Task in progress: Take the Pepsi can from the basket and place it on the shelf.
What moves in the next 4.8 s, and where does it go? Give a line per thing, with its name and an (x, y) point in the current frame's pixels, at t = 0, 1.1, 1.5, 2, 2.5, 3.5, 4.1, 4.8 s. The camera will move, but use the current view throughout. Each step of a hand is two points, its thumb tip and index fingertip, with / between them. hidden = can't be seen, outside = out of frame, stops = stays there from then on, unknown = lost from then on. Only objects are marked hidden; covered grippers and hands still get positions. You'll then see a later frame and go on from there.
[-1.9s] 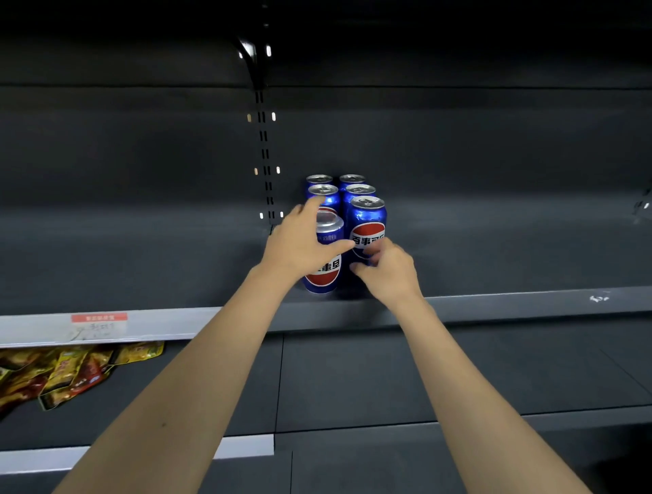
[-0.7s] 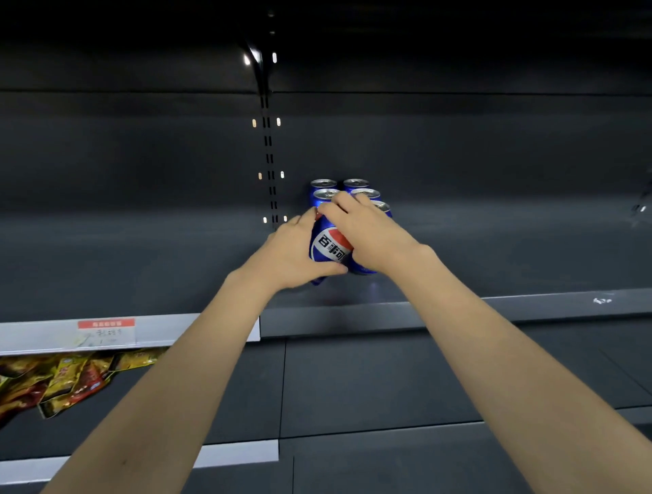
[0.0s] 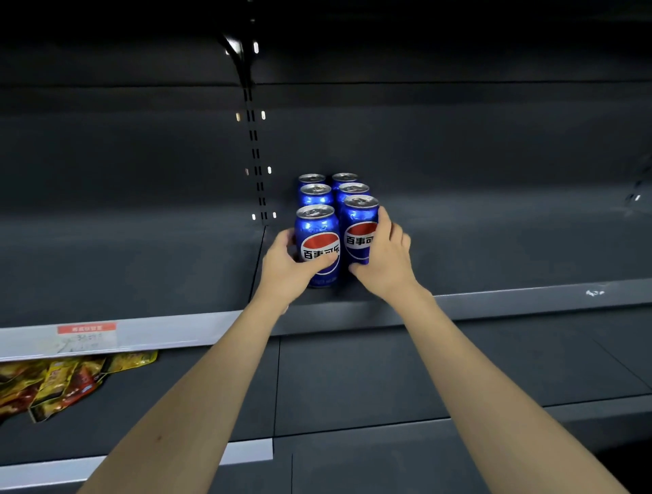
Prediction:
blue Pepsi can: (318, 245) (318, 232) stops
left hand: (335, 256)/(305, 229) (332, 255)/(309, 238) (318, 296)/(317, 276) (332, 435)/(334, 421) outside outside outside outside
right hand: (353, 263)/(381, 206) (343, 258)/(386, 223) (366, 280)/(391, 248) (383, 418)/(398, 387) outside outside outside outside

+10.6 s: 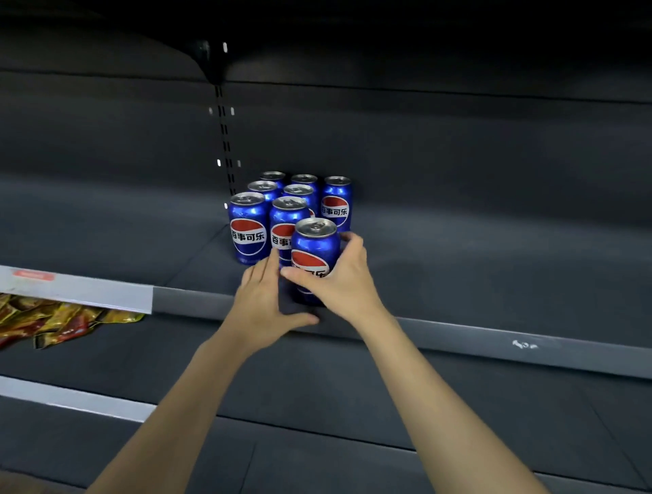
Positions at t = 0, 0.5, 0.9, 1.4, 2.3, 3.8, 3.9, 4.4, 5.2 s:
blue Pepsi can: (315, 261) (365, 240) (368, 219) (370, 210) (371, 209) hidden hidden hidden hidden
left hand: (327, 320)/(286, 244) (315, 290)/(290, 249) (315, 279)/(296, 247) (308, 287)/(290, 256) (325, 314)/(310, 282) outside outside outside outside
right hand: (283, 271)/(333, 234) (347, 249)/(375, 235) (355, 227)/(381, 216) (360, 220)/(381, 213) (370, 231)/(373, 195) outside outside outside outside

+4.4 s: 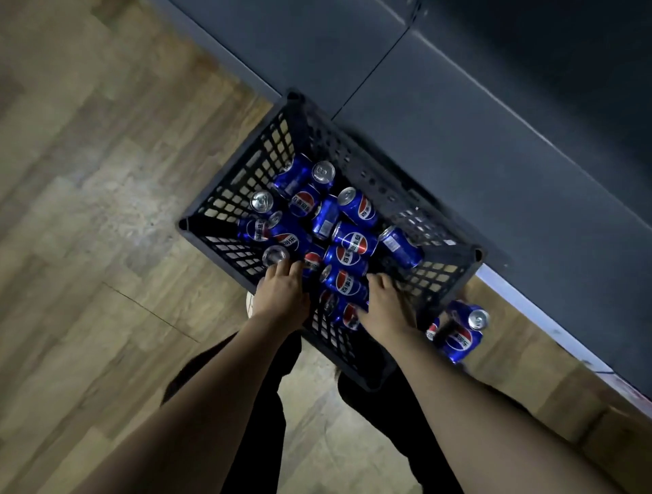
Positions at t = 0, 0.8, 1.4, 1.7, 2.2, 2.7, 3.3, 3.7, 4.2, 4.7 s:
blue Pepsi can: (286, 234) (281, 228) (283, 227) (284, 224) (298, 241) (295, 153) hidden hidden hidden hidden
blue Pepsi can: (358, 207) (358, 207) (354, 206) (355, 204) (351, 215) (458, 175) hidden hidden hidden hidden
left hand: (307, 287)/(297, 250) (295, 242)/(305, 214) (298, 238)/(310, 218) (294, 236)/(304, 221) (314, 240)/(314, 220) (312, 158)/(303, 79) unknown
right hand: (356, 304)/(368, 270) (334, 233)/(350, 211) (338, 216)/(372, 199) (343, 213)/(369, 203) (338, 226)/(368, 212) (394, 212)/(473, 158) unknown

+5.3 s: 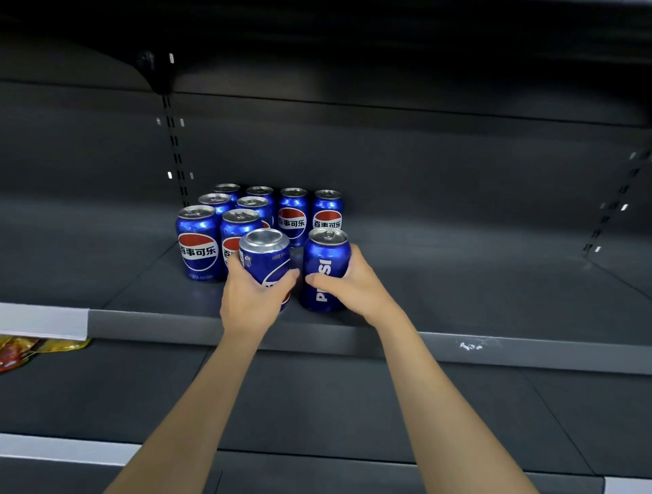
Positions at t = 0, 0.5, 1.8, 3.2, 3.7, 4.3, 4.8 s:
blue Pepsi can: (266, 269) (266, 268) (283, 261) stops
blue Pepsi can: (326, 270) (326, 268) (328, 236) (329, 245) (324, 232) (326, 231) (301, 225)
left hand: (298, 271)/(256, 253) (299, 278)/(255, 257) (310, 272)/(271, 261) (310, 271)/(267, 259) stops
right hand: (306, 280)/(327, 248) (310, 296)/(340, 261) (322, 259)/(346, 242) (315, 275)/(337, 255) (310, 256)/(335, 243) (313, 254)/(338, 243) (302, 252)/(316, 241)

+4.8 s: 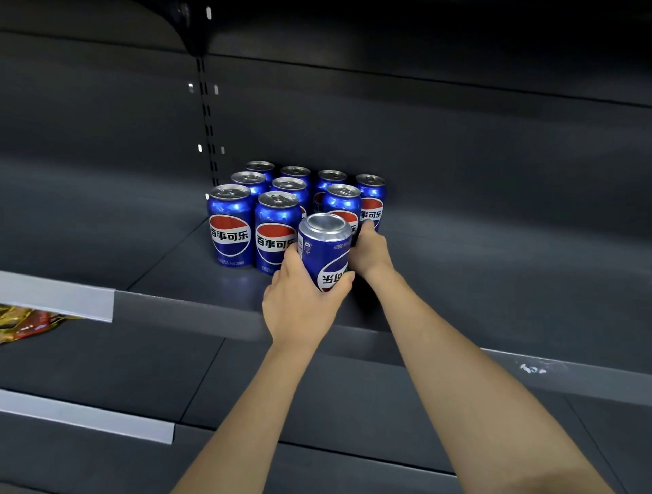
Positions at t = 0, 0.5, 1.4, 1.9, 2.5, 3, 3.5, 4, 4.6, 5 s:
blue Pepsi can: (325, 255) (324, 255) (375, 274) (382, 253) (375, 238) (369, 225) (368, 223) (367, 223) (369, 227) (354, 243)
blue Pepsi can: (341, 214) (330, 211) (328, 217) stops
left hand: (353, 272)/(304, 247) (351, 272)/(302, 245) (373, 299)/(357, 256) (370, 262)/(400, 201) (336, 268)/(318, 238) (331, 267)/(316, 251) (329, 273)/(318, 255) (328, 279)/(317, 260) (328, 286)/(322, 268) (243, 401)/(238, 398)
right hand: (338, 243)/(354, 232) (341, 228)/(342, 230) (376, 297)/(394, 226) (353, 278)/(385, 235) (346, 252)/(382, 230) (342, 244)/(378, 223) (337, 247)/(377, 224) (346, 257)/(378, 227) (337, 246)/(374, 216) (258, 350)/(272, 315)

